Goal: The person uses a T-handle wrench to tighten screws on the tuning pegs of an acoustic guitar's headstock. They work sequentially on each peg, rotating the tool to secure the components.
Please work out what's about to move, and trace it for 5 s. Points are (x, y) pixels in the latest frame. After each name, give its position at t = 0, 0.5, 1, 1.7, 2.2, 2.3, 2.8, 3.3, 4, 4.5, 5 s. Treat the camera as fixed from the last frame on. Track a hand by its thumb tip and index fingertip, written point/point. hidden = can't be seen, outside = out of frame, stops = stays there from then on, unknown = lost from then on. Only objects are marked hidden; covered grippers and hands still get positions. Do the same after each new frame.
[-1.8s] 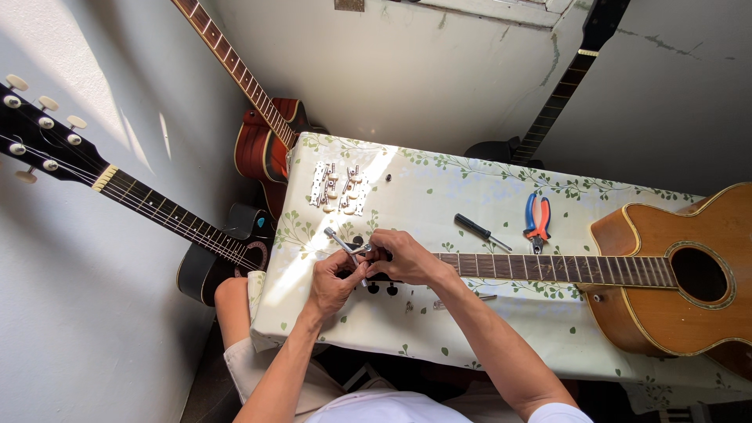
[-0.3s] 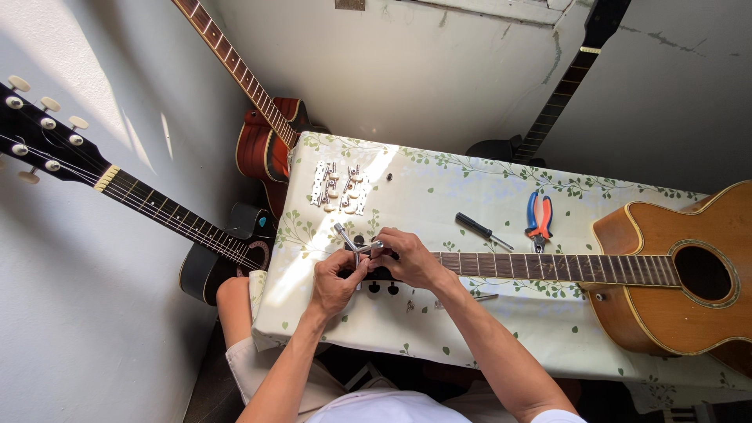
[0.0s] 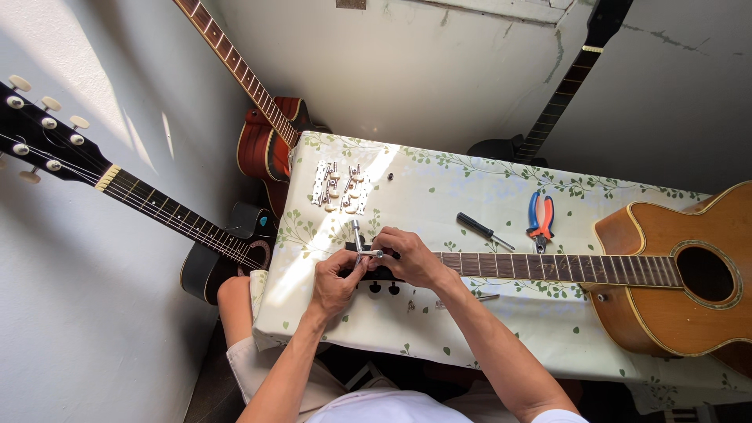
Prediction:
silver T-handle socket wrench: (360, 250) (360, 249) (342, 239) (337, 235) (353, 251) (344, 248) (354, 249) (382, 257) (398, 269) (387, 262) (396, 263)
left hand: (369, 260)/(370, 262) (367, 253)/(371, 254) (343, 243)/(356, 253) (335, 244)/(352, 247) (367, 257)/(368, 249) (364, 255)/(366, 249) (376, 259)/(379, 252) (395, 264)/(401, 260) (402, 275)/(407, 272) stops
right hand: (371, 258)/(375, 256) (377, 249)/(372, 249) (391, 216)/(392, 212) (403, 180)/(404, 165) (388, 233)/(380, 232) (395, 230)/(386, 231) (420, 234)/(414, 234) stops

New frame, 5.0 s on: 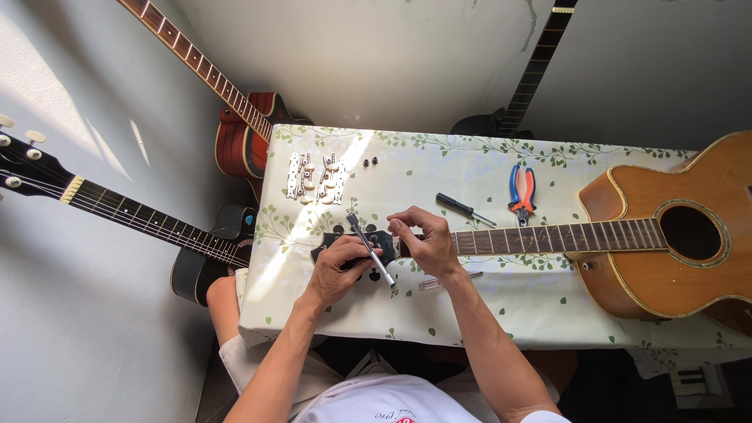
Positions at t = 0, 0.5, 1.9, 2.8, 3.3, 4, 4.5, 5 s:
silver T-handle socket wrench: (371, 250) (366, 245) (371, 252) (357, 257) (355, 250) (360, 247) (356, 257) (356, 263)
left hand: (377, 261)/(377, 258) (374, 258)/(371, 262) (373, 258)/(375, 260) (366, 261)/(373, 261) (367, 259)/(369, 264) stops
right hand: (393, 220)/(385, 224) (370, 280)/(360, 259) (370, 257)/(366, 248) (358, 256)/(353, 253) (369, 258)/(378, 260) (386, 259)/(380, 258) (381, 265)/(374, 257) (383, 255)/(375, 258)

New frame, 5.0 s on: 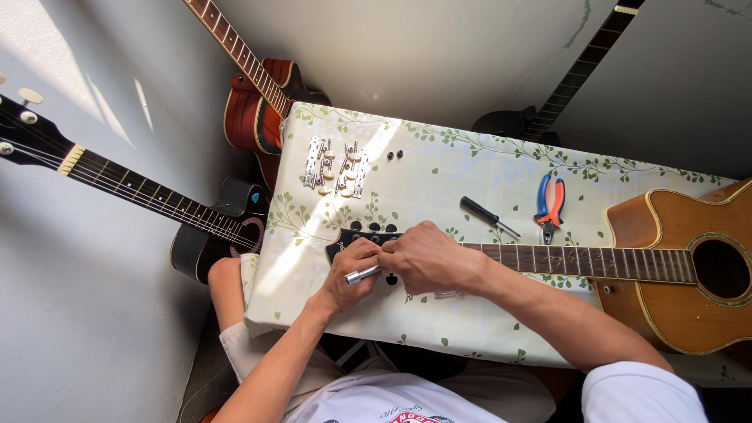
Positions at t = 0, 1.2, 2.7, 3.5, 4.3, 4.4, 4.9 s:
silver T-handle socket wrench: (377, 268) (381, 259) (393, 254) (389, 265) (384, 258) stops
right hand: (408, 264)/(398, 266) (368, 275)/(370, 268) (388, 270)/(385, 268) (410, 272)/(398, 266) (393, 270)/(402, 268) (391, 272)/(398, 264) (396, 275)/(393, 264)

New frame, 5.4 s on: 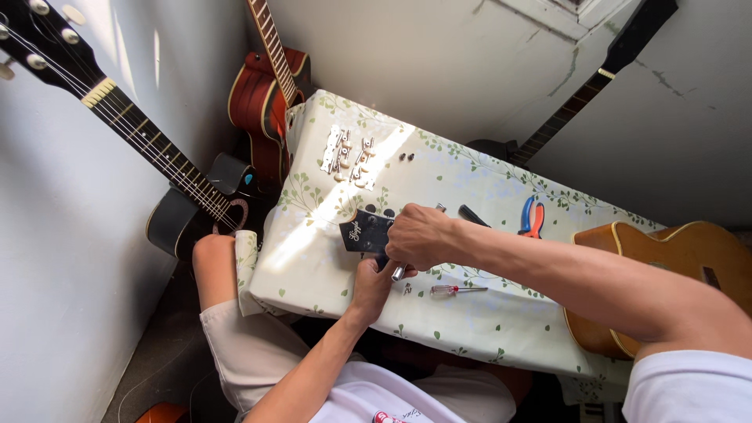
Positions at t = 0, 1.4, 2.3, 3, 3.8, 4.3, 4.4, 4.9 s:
silver T-handle socket wrench: (403, 261) (406, 236) (394, 239) (391, 248) (404, 242) (398, 245) stops
left hand: (412, 247)/(405, 273) (390, 253)/(379, 269) (399, 248)/(401, 251) (399, 249)/(397, 252) (411, 250)/(414, 248) (397, 245)/(403, 249) (397, 248)/(402, 251) (398, 247)/(394, 256)
right hand: (415, 254)/(418, 253) (411, 246)/(419, 241) (404, 251)/(411, 249) (402, 248)/(402, 245) (436, 216)/(418, 206) (425, 214)/(404, 222) stops

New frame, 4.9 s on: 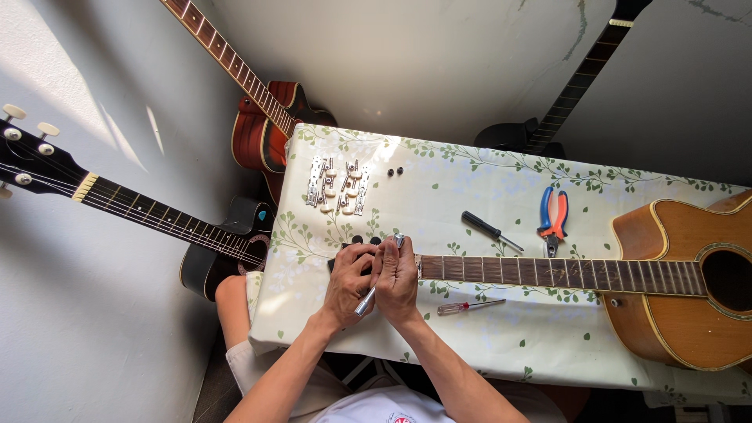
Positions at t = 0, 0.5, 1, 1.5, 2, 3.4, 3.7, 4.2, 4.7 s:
silver T-handle socket wrench: (381, 277) (379, 274) (380, 275) (381, 277) (384, 280) (378, 279) (397, 270) (379, 274) (379, 275)
left hand: (382, 278)/(382, 288) (381, 278)/(378, 286) (393, 282)/(388, 285) (391, 290)/(390, 285) (391, 281)/(393, 286) (388, 281)/(392, 284) (394, 282)/(395, 281) (378, 304)/(375, 305) (389, 282)/(392, 282)
right hand: (396, 243)/(381, 253) (381, 241)/(367, 249) (382, 248)/(367, 239) (380, 293)/(379, 280) (380, 289)/(377, 282) (373, 269)/(372, 276) (386, 276)/(383, 272) (404, 282)/(380, 262) (413, 295)/(402, 284)

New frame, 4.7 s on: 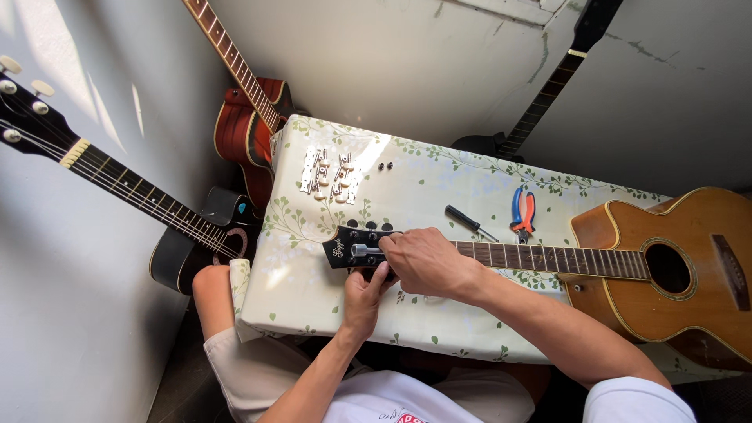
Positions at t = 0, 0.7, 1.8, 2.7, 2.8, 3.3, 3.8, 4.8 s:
silver T-handle socket wrench: (380, 250) (393, 260) (379, 253) (381, 276) (387, 276) (386, 261) (389, 237) (376, 255)
left hand: (388, 259)/(389, 260) (380, 274)/(382, 279) (385, 260)/(392, 262) (379, 282)/(378, 294) (381, 274)/(380, 296) (387, 265)/(394, 273) (394, 264)/(392, 263) (387, 270)/(391, 271)
right hand: (411, 269)/(401, 259) (395, 265)/(395, 263) (388, 265)/(400, 263) (395, 275)/(399, 271) (400, 270)/(404, 269) (402, 265)/(400, 259) (391, 253)/(411, 263) (386, 266)/(402, 261)

